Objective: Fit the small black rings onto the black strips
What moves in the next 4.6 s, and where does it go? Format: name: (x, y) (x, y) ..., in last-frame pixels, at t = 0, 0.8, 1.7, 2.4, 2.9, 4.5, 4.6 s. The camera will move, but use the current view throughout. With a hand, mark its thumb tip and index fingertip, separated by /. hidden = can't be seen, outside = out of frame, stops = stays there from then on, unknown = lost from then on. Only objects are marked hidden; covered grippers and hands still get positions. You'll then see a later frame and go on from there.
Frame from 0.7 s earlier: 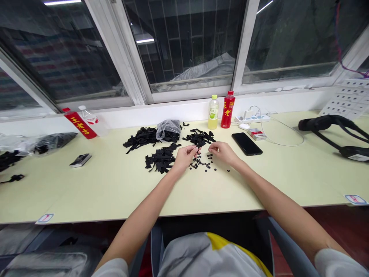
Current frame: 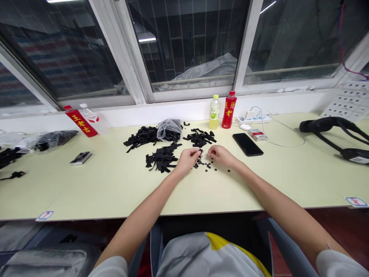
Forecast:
black fabric strip: (200, 152) (202, 155) (185, 146) hidden hidden hidden hidden
left hand: (205, 151)/(202, 157) (208, 152)/(205, 156) (184, 146)/(181, 149) (185, 152)/(193, 151) (197, 149)/(196, 151) (199, 148)/(195, 155) unknown
right hand: (204, 156)/(209, 158) (200, 152)/(204, 153) (209, 144)/(207, 147) (205, 151)/(200, 151) (203, 151)/(200, 145) (201, 152)/(202, 151) (197, 155)/(201, 153)

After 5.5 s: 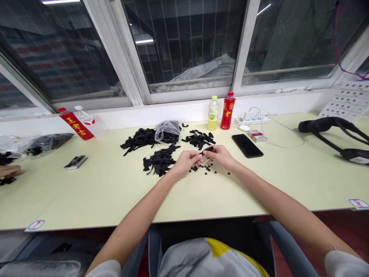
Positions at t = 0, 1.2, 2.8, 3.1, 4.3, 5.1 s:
black fabric strip: (208, 150) (193, 150) (196, 155) (198, 156) (202, 159) (200, 159)
small black ring: hidden hidden hidden (210, 161) (203, 154) (202, 154)
left hand: (208, 156)/(202, 163) (198, 149)/(194, 155) (198, 154)/(193, 161) (199, 156)/(195, 163) (209, 154)/(203, 162) (205, 154)/(200, 160)
right hand: (199, 154)/(203, 155) (208, 153)/(205, 156) (213, 166)/(212, 166) (213, 165)/(212, 167) (200, 157)/(202, 156) (198, 157)/(204, 156)

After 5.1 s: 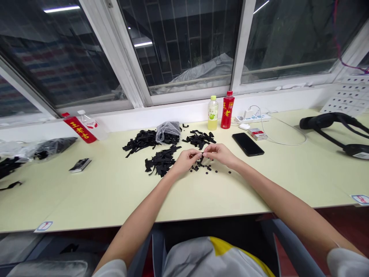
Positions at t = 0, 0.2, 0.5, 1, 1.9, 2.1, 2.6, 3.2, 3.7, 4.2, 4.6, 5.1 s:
black fabric strip: (201, 158) (199, 159) (187, 153) hidden hidden hidden hidden hidden hidden hidden hidden hidden
black fabric strip: hidden hidden hidden hidden (202, 155) (204, 162) (200, 153) (207, 154) (211, 146) (208, 148) (207, 149) (203, 156)
right hand: (199, 156)/(204, 155) (198, 157)/(204, 157) (203, 147)/(205, 151) (201, 153)/(197, 155) (202, 153)/(205, 148) (201, 153)/(202, 147) (197, 153)/(202, 156) (199, 155)/(201, 158) (203, 147)/(204, 150) (206, 147)/(204, 150) (206, 148)/(204, 152) (200, 157)/(200, 161)

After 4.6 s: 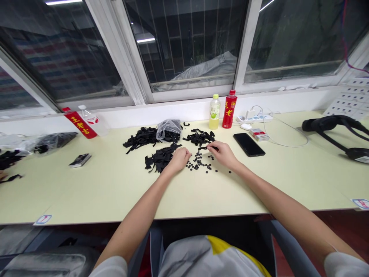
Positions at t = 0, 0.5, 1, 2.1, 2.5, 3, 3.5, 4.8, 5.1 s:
black fabric strip: (208, 148) (203, 155) (208, 154) (205, 152) (200, 151) (198, 152) (202, 155) (201, 156) (206, 153)
left hand: (190, 153)/(188, 156) (205, 152)/(201, 161) (209, 153)/(204, 163) (208, 154)/(205, 160) (204, 151)/(200, 158) (203, 152)/(199, 157) (206, 155)/(202, 162) unknown
right hand: (207, 147)/(204, 151) (200, 156)/(200, 160) (200, 156)/(205, 160) (198, 153)/(206, 156) (203, 156)/(206, 157) (205, 165)/(207, 167) (201, 153)/(206, 156) (198, 154)/(203, 157) (203, 144)/(203, 148)

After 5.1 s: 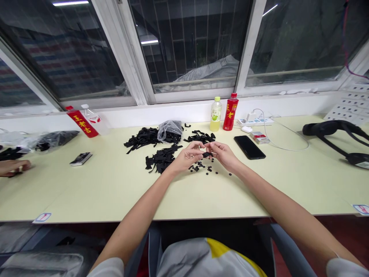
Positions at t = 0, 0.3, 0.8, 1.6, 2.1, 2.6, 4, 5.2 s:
black fabric strip: hidden hidden hidden hidden hidden hidden (199, 155) (206, 149)
left hand: (208, 155)/(206, 159) (206, 151)/(200, 159) (205, 153)/(200, 161) (177, 151)/(179, 149) (189, 152)/(190, 156) (187, 152)/(188, 154) (199, 154)/(200, 156) (196, 160)/(193, 162)
right hand: (204, 145)/(203, 149) (200, 154)/(204, 154) (200, 155)/(203, 154) (202, 157)/(203, 158) (203, 165)/(206, 167) (212, 151)/(209, 154) (203, 151)/(200, 151) (203, 147)/(208, 154)

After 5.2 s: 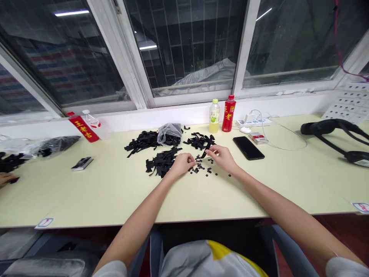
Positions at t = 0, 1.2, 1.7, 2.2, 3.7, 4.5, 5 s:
black fabric strip: (206, 151) (206, 151) (204, 152) (203, 154) (205, 153) (204, 154) (195, 151)
small black ring: hidden (197, 160) (194, 158) (199, 156) (203, 158) (204, 154) hidden
left hand: (196, 162)/(193, 164) (197, 162)/(194, 163) (195, 157)/(192, 161) (204, 152)/(197, 161) (204, 160)/(204, 166) (206, 155)/(206, 162) (200, 151)/(198, 156)
right hand: (203, 149)/(208, 156) (203, 150)/(208, 156) (201, 152)/(207, 157) (198, 156)/(204, 160) (198, 159)/(207, 160) (201, 156)/(207, 159) (210, 157)/(207, 158)

